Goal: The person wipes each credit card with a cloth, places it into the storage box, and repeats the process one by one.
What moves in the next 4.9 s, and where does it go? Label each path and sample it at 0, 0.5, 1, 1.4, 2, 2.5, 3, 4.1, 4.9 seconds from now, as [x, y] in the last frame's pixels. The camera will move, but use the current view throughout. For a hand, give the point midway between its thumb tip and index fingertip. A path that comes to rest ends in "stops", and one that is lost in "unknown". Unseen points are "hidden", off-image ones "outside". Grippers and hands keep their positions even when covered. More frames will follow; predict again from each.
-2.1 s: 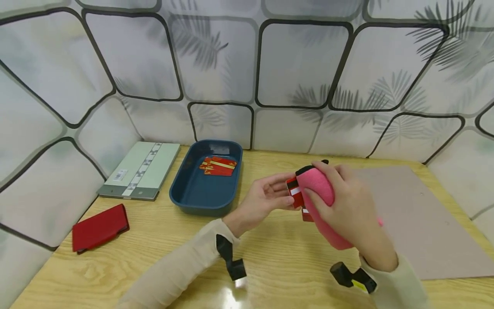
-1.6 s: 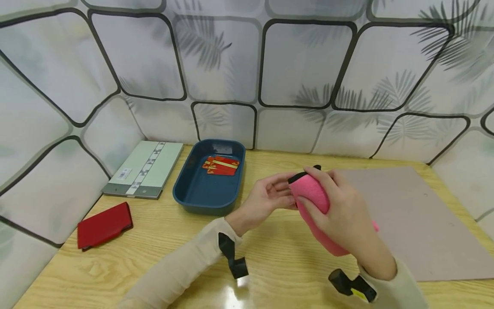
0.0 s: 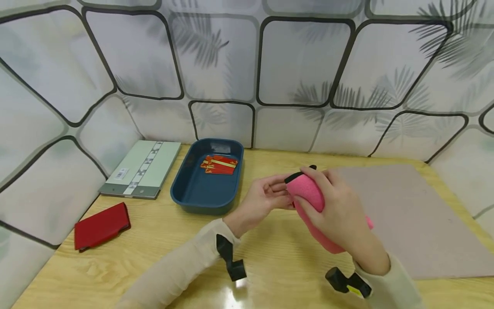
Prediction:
pink cloth with black trim: [313, 209] [330, 199] [347, 195] [350, 194] [350, 194] [347, 195] [340, 198] [318, 209] [316, 208]
red credit card with gold stripe: hidden [300, 190] [308, 190] [302, 182] [298, 176] [296, 183] [292, 188] [291, 191] [288, 189]
left hand: [294, 187] [293, 186] [292, 188] [287, 183] [285, 179] [282, 183] [279, 178] [292, 187] [295, 189]
right hand: [298, 184] [318, 172] [338, 166] [341, 164] [341, 164] [337, 165] [329, 169] [305, 182] [302, 183]

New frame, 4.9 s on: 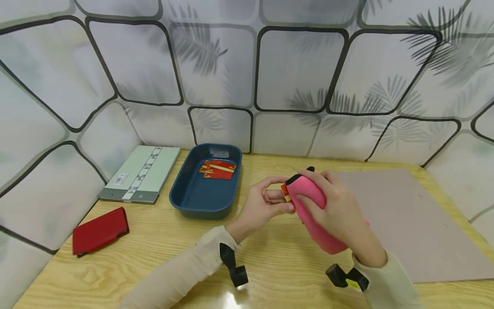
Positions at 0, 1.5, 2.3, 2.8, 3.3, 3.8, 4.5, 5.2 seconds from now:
pink cloth with black trim: [313, 211] [309, 214] [324, 205] [311, 212] [309, 214] [317, 207] [336, 199] [330, 203]
red credit card with gold stripe: [286, 192] hidden [294, 194] [285, 192] [287, 193] [290, 195] [297, 186] [235, 152]
left hand: [292, 193] [290, 192] [290, 194] [288, 191] [289, 192] [289, 194] [281, 184] [217, 148]
right hand: [299, 186] [294, 188] [309, 179] [297, 186] [295, 188] [303, 182] [325, 173] [317, 176]

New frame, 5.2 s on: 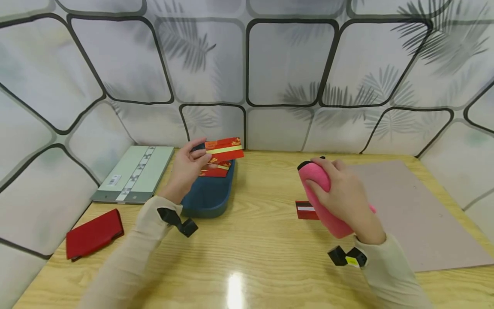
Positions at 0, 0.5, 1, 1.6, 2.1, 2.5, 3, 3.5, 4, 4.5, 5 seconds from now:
pink cloth with black trim: [323, 197] [322, 198] [321, 198] [320, 199] [326, 196] [335, 192] stops
red credit card with gold stripe: [225, 150] [207, 159] [207, 162] [210, 171] stops
red credit card with gold stripe: [309, 210] [309, 210] [309, 210] [309, 210] [309, 210] [309, 210] [309, 210] [309, 210] [305, 207] [303, 206] [293, 188]
left hand: [209, 146] [197, 153] [200, 153] [204, 151] [219, 153] [259, 167] [298, 193] [303, 204] [302, 210] [300, 201] [292, 183]
right hand: [310, 171] [309, 172] [308, 172] [307, 174] [314, 169] [324, 164] stops

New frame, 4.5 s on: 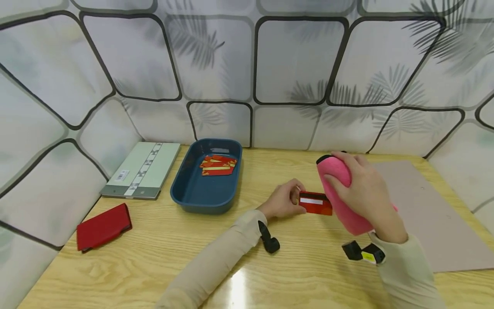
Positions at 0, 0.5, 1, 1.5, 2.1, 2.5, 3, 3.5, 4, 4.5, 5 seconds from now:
pink cloth with black trim: [342, 193] [342, 192] [341, 191] [340, 191] [332, 195] [335, 193] [346, 190] [352, 189] [339, 195] [339, 195] [351, 189]
red credit card with gold stripe: [316, 203] [309, 186] [309, 173] [313, 173] [308, 169] [309, 169] [319, 170] [322, 174] [315, 173] [312, 170] [321, 174]
left hand: [306, 200] [298, 181] [301, 170] [308, 170] [311, 170] [312, 170] [313, 171] [315, 174] stops
right hand: [330, 165] [330, 164] [331, 164] [329, 163] [321, 165] [322, 164] [333, 159] [340, 158] [327, 165] [326, 165] [339, 157]

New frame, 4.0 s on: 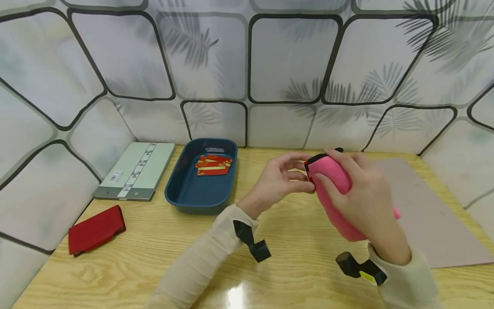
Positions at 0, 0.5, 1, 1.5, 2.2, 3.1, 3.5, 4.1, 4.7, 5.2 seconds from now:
pink cloth with black trim: [334, 194] [334, 193] [346, 188] [339, 193] [338, 193] [357, 187] [359, 187] [359, 187] [356, 188] [346, 193]
red credit card with gold stripe: [308, 173] [305, 170] [315, 173] [312, 177] [310, 179] [319, 173] [315, 168] [314, 159] [311, 166] [313, 173]
left hand: [313, 172] [312, 172] [311, 174] [313, 174] [310, 177] [305, 170] [300, 162] [302, 163] [298, 167] [302, 165]
right hand: [322, 164] [321, 164] [334, 156] [327, 161] [325, 163] [349, 155] [352, 154] [349, 154] [347, 154] [336, 161]

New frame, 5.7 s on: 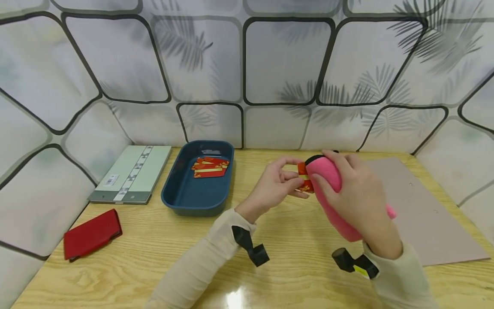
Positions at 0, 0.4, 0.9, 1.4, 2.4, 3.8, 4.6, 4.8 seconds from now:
pink cloth with black trim: [332, 196] [330, 199] [337, 194] [343, 188] [330, 198] [330, 197] [334, 197] [337, 195]
red credit card with gold stripe: [306, 178] [307, 188] [309, 180] [313, 179] [307, 183] stops
left hand: [304, 171] [307, 175] [305, 177] [306, 178] [306, 175] [304, 175] [304, 177] [300, 181]
right hand: [320, 165] [317, 167] [324, 163] [332, 156] [315, 168] [317, 167] [320, 165] [324, 164]

